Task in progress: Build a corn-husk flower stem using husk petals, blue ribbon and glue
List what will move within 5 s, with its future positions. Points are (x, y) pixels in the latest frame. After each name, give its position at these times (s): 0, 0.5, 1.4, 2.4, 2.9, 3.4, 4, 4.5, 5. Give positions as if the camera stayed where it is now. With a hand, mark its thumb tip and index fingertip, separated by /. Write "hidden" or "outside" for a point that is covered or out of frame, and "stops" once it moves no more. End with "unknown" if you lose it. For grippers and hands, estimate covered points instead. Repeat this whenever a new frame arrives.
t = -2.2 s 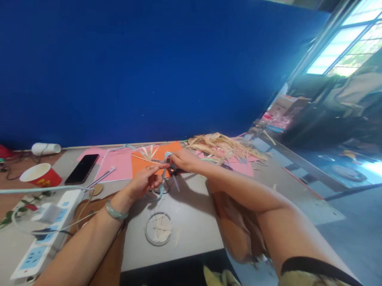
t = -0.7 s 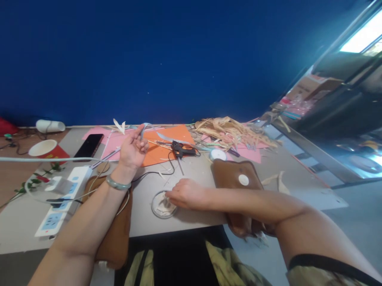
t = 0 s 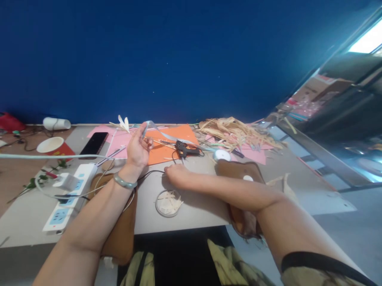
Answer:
corn-husk flower on a stem: (124, 126) (125, 126) (134, 123) (146, 119) (141, 116) (147, 120) (149, 122) (137, 115) (136, 116)
light blue ribbon: (162, 133) (161, 134) (162, 126) (197, 110) (194, 101) (190, 111) (181, 129) (185, 128) (190, 133)
round dish of husk pieces: (168, 203) (167, 203) (156, 194) stops
left hand: (142, 128)/(147, 123) (143, 129)/(148, 123) (150, 130)/(158, 126) (160, 125)/(167, 127) (156, 122)/(162, 120) (161, 127)/(166, 127) (177, 135)/(177, 135) (168, 130)/(162, 133) (170, 132)/(167, 133)
right hand: (170, 177)/(169, 175) (174, 206)/(170, 197) (165, 142)/(161, 135) (199, 102)/(195, 102) (203, 93)/(197, 93) unknown

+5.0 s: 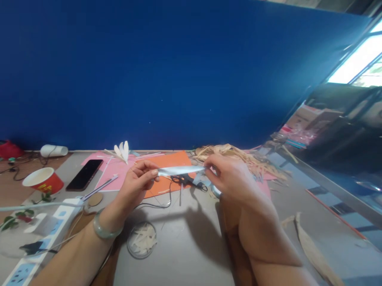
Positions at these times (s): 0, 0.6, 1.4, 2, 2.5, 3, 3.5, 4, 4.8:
corn-husk flower on a stem: (123, 154) (123, 158) (132, 155) (138, 157) (158, 159) (169, 167) (172, 168) (173, 165) (171, 164)
light blue ribbon: (179, 170) (179, 178) (170, 175) (169, 174) (170, 168) (166, 177) (165, 177) (168, 175) (177, 200)
left hand: (158, 170)/(155, 170) (160, 177)/(159, 169) (166, 176)/(161, 170) (164, 171)/(161, 171) (166, 174)/(167, 189) (175, 180)/(175, 195) (176, 178)/(175, 191) (178, 179)/(172, 179) (172, 175)/(167, 168)
right hand: (209, 167)/(207, 170) (209, 178)/(206, 178) (173, 173)/(177, 180) (170, 174)/(175, 175) (174, 164)/(179, 169) (171, 174)/(172, 184) (168, 173)/(172, 177) (170, 171)/(173, 175) (173, 167)/(176, 172)

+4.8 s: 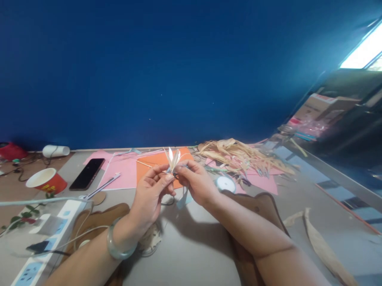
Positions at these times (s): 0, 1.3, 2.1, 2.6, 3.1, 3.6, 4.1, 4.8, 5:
corn-husk flower on a stem: (173, 162) (172, 162) (170, 161) (163, 156) (158, 152) stops
light blue ribbon: (180, 200) (180, 197) (182, 196) (178, 181) (172, 176) (170, 169) (171, 182) (166, 183) (166, 182)
black hot glue gun: (188, 176) (188, 176) (188, 176) (188, 176) (187, 173) (194, 144) (201, 141) (168, 167) (168, 166)
left hand: (174, 174)/(168, 167) (173, 174)/(171, 172) (172, 173)/(168, 174) (164, 171)/(157, 171) (160, 167)/(153, 166) (158, 165)/(151, 164) (158, 162)/(151, 164) (158, 163)/(155, 162) (157, 163)/(156, 161)
right hand: (175, 166)/(178, 170) (173, 170)/(179, 172) (177, 164)/(176, 166) (194, 168)/(192, 169) (192, 181)/(192, 174) (190, 147)/(191, 146) (199, 150)/(199, 156) (177, 173)/(168, 164) (176, 173)/(168, 165)

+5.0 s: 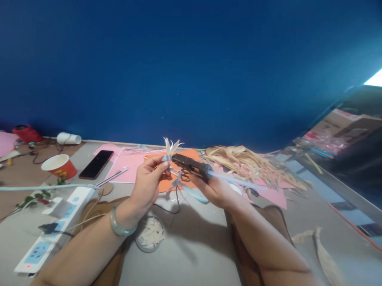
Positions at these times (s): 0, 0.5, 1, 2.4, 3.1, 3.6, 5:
right hand: (190, 174)/(181, 165) (189, 174)/(182, 166) (189, 174)/(181, 165) (189, 177)/(188, 177) (190, 175)/(188, 175) (190, 176)/(190, 179) (192, 178)/(192, 177)

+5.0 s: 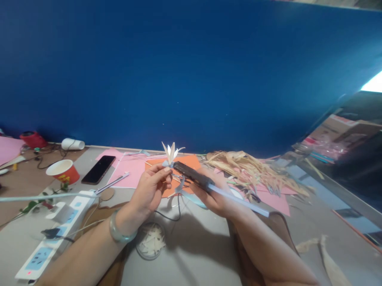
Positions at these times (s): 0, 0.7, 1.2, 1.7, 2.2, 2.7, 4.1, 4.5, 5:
corn-husk flower on a stem: (171, 155) (170, 155) (167, 151) (174, 158) (178, 161) (182, 166) (185, 168) (186, 169) (190, 171)
light blue ribbon: (180, 188) (179, 189) (181, 186) (187, 180) (187, 179) (192, 201) (192, 202) (192, 202) (191, 205)
black hot glue gun: (194, 176) (191, 179) (211, 158) (190, 165) (186, 170) (198, 166) stops
left hand: (173, 167)/(170, 168) (174, 168)/(171, 168) (170, 165)/(163, 166) (177, 174)/(168, 173) (180, 175)/(171, 174) (183, 178)/(178, 177) (180, 178)/(183, 174) (174, 183)/(183, 172) (175, 189)/(185, 174)
right hand: (192, 183)/(192, 182) (189, 186)/(190, 184) (206, 166)/(206, 167) (193, 170)/(193, 165) (186, 172)/(186, 167) (182, 180)/(179, 177) (183, 174)/(183, 178) (182, 178)/(183, 178) (183, 177)/(185, 180)

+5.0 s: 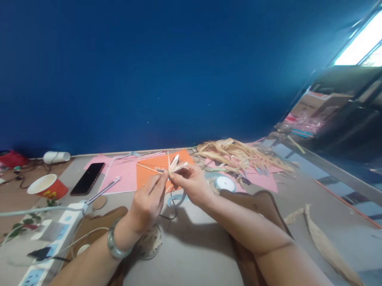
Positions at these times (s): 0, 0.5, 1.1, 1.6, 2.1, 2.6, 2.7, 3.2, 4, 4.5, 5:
corn-husk flower on a stem: (174, 166) (175, 168) (171, 170) (171, 169) (169, 171) (170, 174) stops
left hand: (162, 186)/(168, 171) (162, 187)/(168, 173) (167, 177)/(167, 176) (167, 177)/(166, 177) (168, 178)/(167, 181) (165, 182)/(165, 184) (165, 183)/(164, 185) (163, 182)/(163, 184) (165, 182)/(164, 185) (163, 185)/(166, 188) (165, 186)/(167, 188)
right hand: (167, 174)/(171, 176) (167, 177)/(172, 176) (166, 180)/(169, 179) (167, 180)/(170, 180) (167, 180)/(168, 183) (168, 184)/(169, 187) (168, 183)/(170, 187) (169, 180)/(173, 186) (168, 182)/(170, 186) (169, 181)/(172, 185) (171, 184)/(174, 187)

